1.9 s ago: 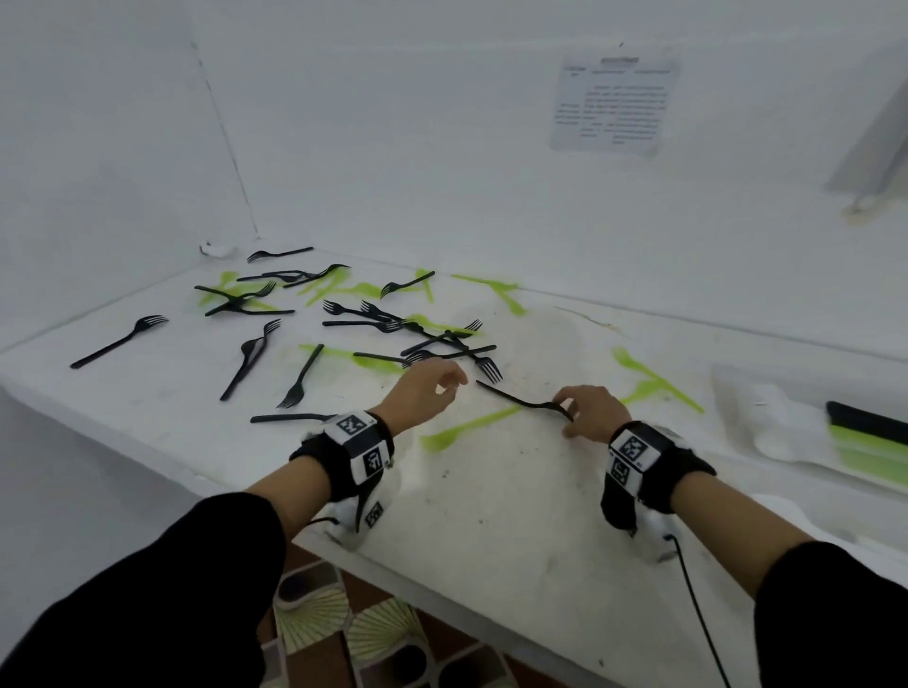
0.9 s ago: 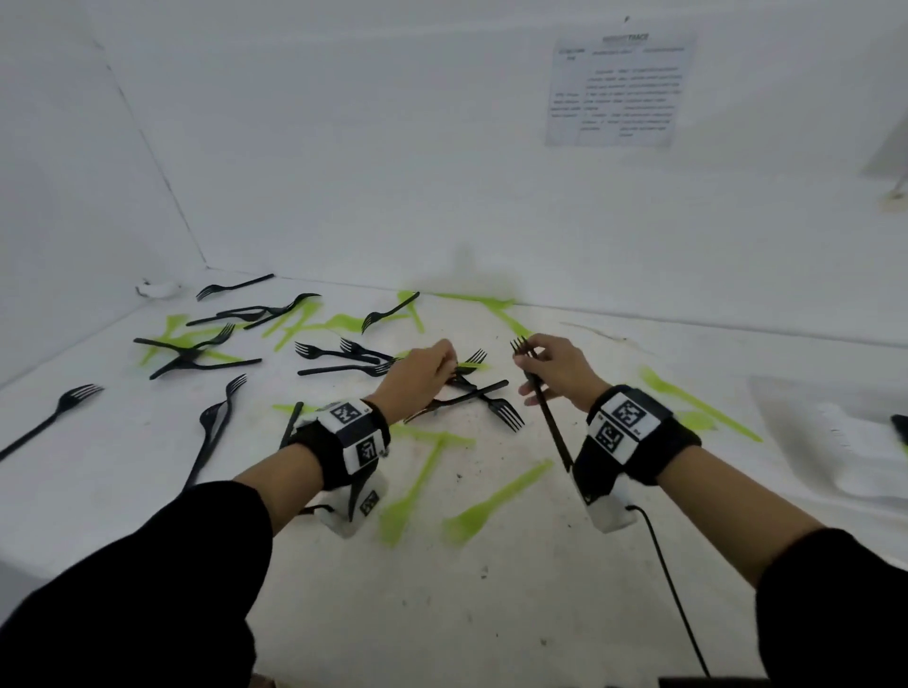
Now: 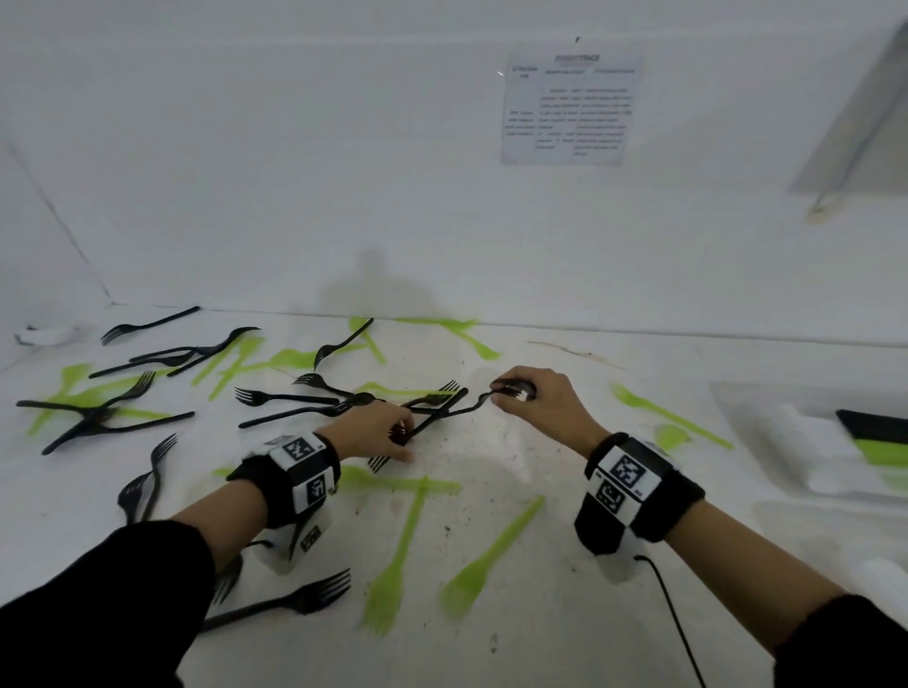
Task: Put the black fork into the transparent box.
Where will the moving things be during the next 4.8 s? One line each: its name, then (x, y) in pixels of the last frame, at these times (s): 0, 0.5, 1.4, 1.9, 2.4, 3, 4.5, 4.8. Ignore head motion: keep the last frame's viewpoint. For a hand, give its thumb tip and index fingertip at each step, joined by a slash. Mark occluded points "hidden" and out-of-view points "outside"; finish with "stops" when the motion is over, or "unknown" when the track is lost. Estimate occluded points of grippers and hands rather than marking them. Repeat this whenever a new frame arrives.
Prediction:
bunch of black plastic forks: (511, 390) (495, 379) (403, 406) (427, 418) (471, 399) (458, 406) (537, 544) (530, 605)
left hand: (414, 456)/(408, 431) (401, 421)/(408, 420) (333, 348)/(350, 350) (348, 334)/(363, 325) (401, 465)/(400, 433) (432, 388)/(419, 388) (429, 500)/(448, 521) (477, 504)/(508, 539)
right hand: (492, 396)/(491, 387) (491, 339)/(502, 346) (401, 407)/(396, 403) (406, 421)/(423, 420) (458, 408)/(470, 418) (446, 395)/(449, 403) (511, 541)/(503, 530) (551, 583)/(538, 558)

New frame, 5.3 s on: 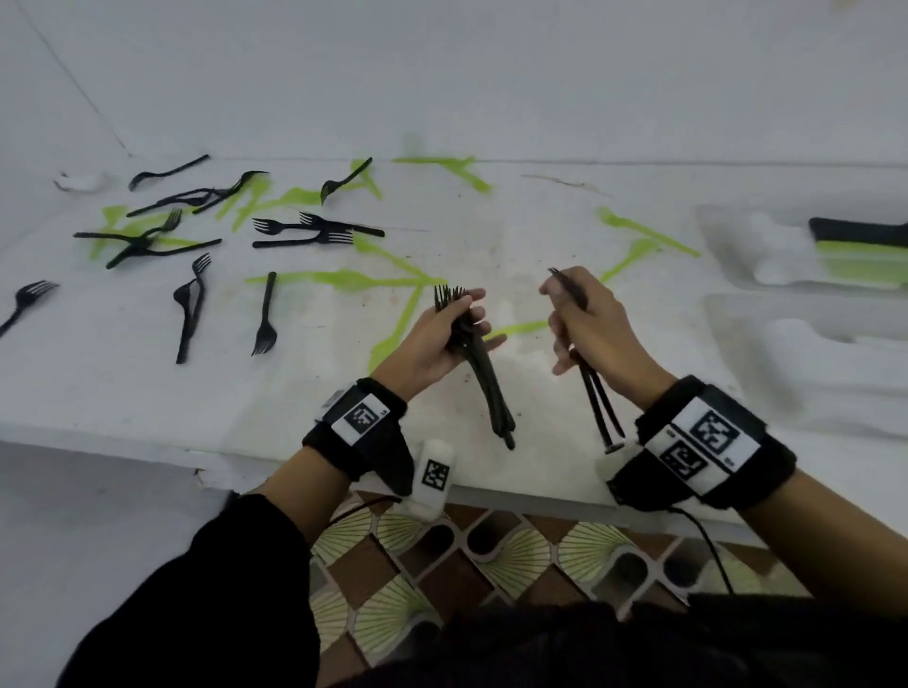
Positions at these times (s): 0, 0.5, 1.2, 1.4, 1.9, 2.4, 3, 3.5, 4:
bunch of black plastic forks: (481, 366) (495, 400) (493, 389) (489, 380) (475, 352) (477, 339) (475, 353) stops
left hand: (471, 300)/(483, 298) (509, 333)/(511, 360) (495, 322)/(496, 337) (498, 301)/(489, 319) (486, 261)/(481, 266) (451, 256)/(489, 276) (491, 267)/(491, 272) (479, 268)/(501, 263) (446, 254)/(467, 275)
right hand: (548, 281)/(547, 291) (496, 348)/(499, 351) (497, 356)/(494, 355) (497, 341)/(490, 346) (469, 325)/(462, 337) (471, 320)/(464, 324) (459, 321)/(457, 340) (480, 314)/(475, 333) (478, 326)/(467, 354)

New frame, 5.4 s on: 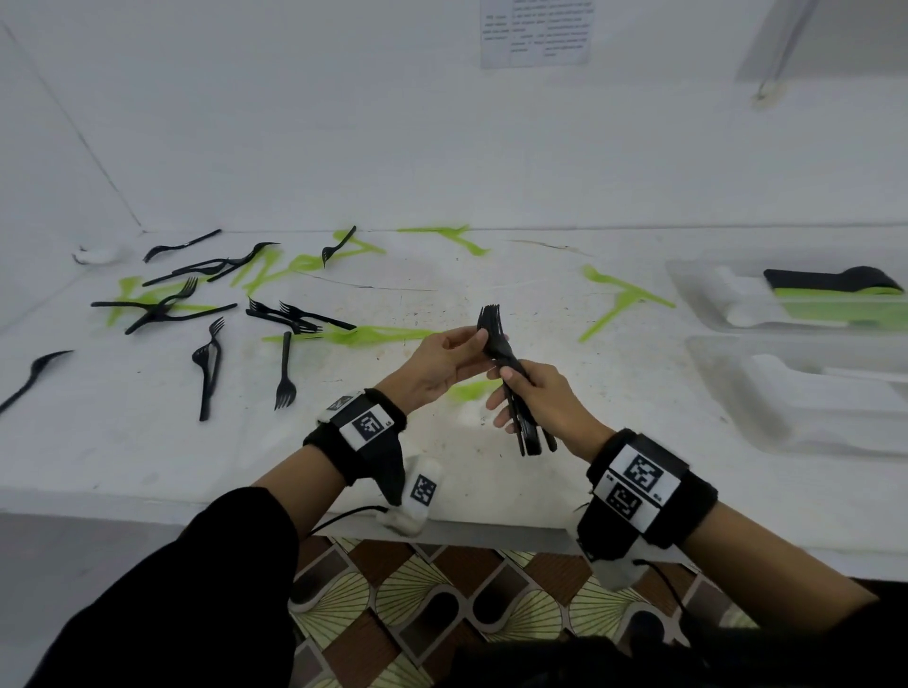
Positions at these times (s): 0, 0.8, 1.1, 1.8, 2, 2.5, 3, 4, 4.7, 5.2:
bunch of black plastic forks: (511, 376) (517, 361) (524, 324) (544, 351) (601, 368) (868, 420) outside outside outside outside
left hand: (482, 329)/(500, 332) (482, 325)/(494, 330) (503, 364)/(511, 357) (520, 361)/(538, 394) (575, 372)/(588, 405) (825, 410)/(838, 446) outside outside (894, 394)/(887, 377) (889, 379)/(894, 364)
right hand: (500, 364)/(488, 377) (507, 357)/(492, 357) (519, 317)/(510, 316) (582, 329)/(580, 295) (649, 356)/(642, 326) outside outside outside outside outside

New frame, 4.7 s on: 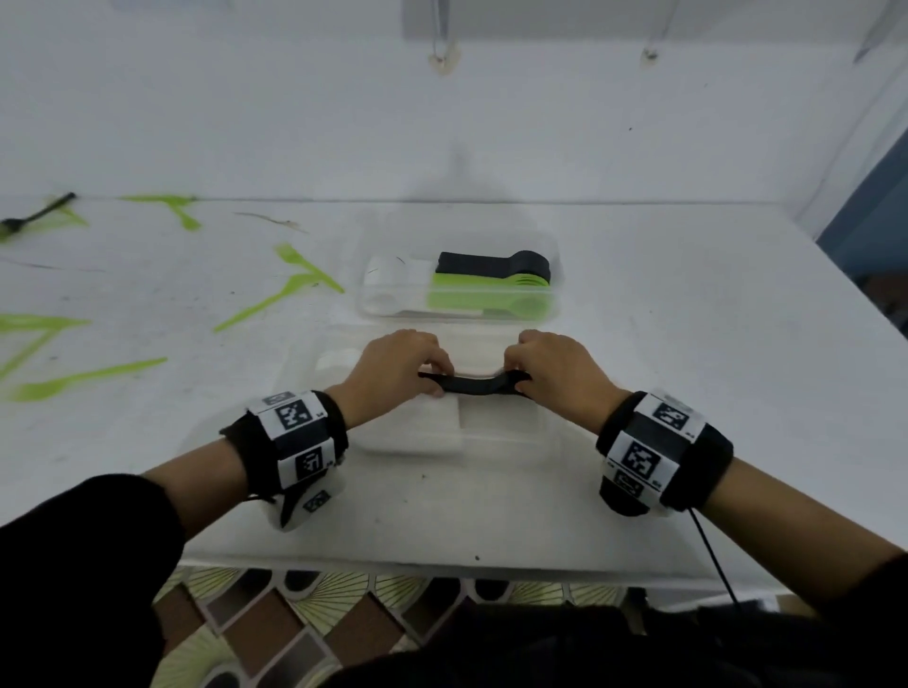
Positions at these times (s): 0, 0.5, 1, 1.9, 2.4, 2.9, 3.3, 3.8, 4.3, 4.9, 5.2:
left hand: (443, 391)/(450, 373) (443, 376)/(460, 360) (443, 382)/(463, 374) (435, 388)/(454, 370) (313, 379)/(328, 365) outside outside outside outside outside outside
right hand: (522, 377)/(513, 371) (514, 372)/(495, 370) (511, 372)/(495, 366) (502, 373)/(494, 359) (350, 388)/(334, 370) outside outside outside outside outside outside

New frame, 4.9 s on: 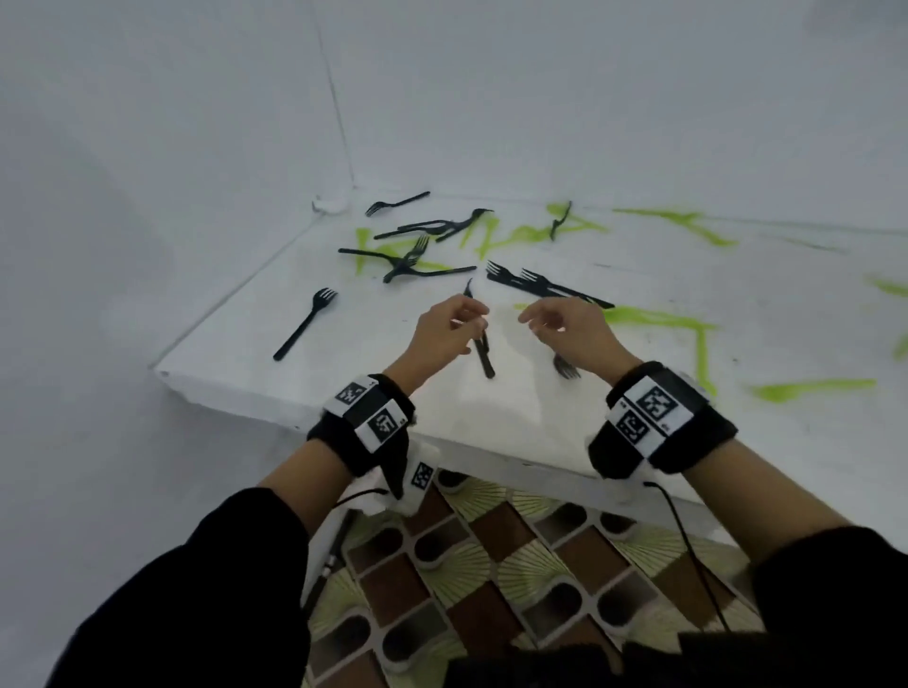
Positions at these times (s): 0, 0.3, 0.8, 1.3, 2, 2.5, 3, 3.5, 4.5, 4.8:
bunch of black plastic forks: (562, 360) (562, 360) (561, 292) (566, 270) (639, 204) (596, 230) (565, 267) (608, 243) (550, 305) (574, 294)
left hand: (478, 319)/(484, 312) (487, 283)/(493, 278) (475, 306)/(456, 299) (468, 251)/(482, 245) (478, 286)/(469, 284) (517, 205)/(506, 211) (519, 256)/(502, 256) (525, 240)/(531, 231) (534, 238)/(536, 257) (519, 255)/(527, 249)
right hand: (540, 324)/(520, 322) (590, 344)/(546, 346) (551, 305)/(551, 295) (559, 293)/(565, 290) (600, 185)/(603, 190) (579, 209)/(589, 230) (556, 287)/(562, 283) (591, 223)/(595, 224) (535, 284)/(535, 280) (580, 264)/(582, 266)

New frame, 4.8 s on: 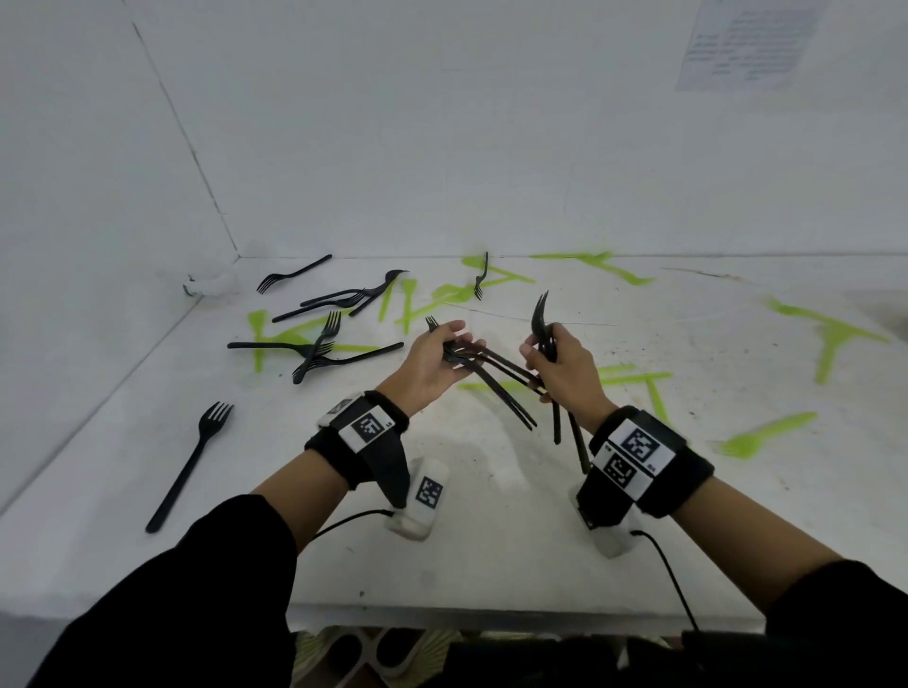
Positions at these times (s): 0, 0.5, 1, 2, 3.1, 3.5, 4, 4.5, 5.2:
bunch of black plastic forks: (525, 374) (478, 378) (481, 384) (478, 390) (685, 386) outside outside outside outside
left hand: (454, 336)/(464, 330) (486, 313)/(489, 330) (438, 321)/(445, 333) (439, 311)/(456, 333) (655, 364)/(661, 353) outside outside outside outside
right hand: (526, 342)/(529, 343) (482, 363)/(492, 359) (544, 352)/(518, 338) (464, 366)/(458, 385) (698, 402)/(699, 398) outside outside outside outside

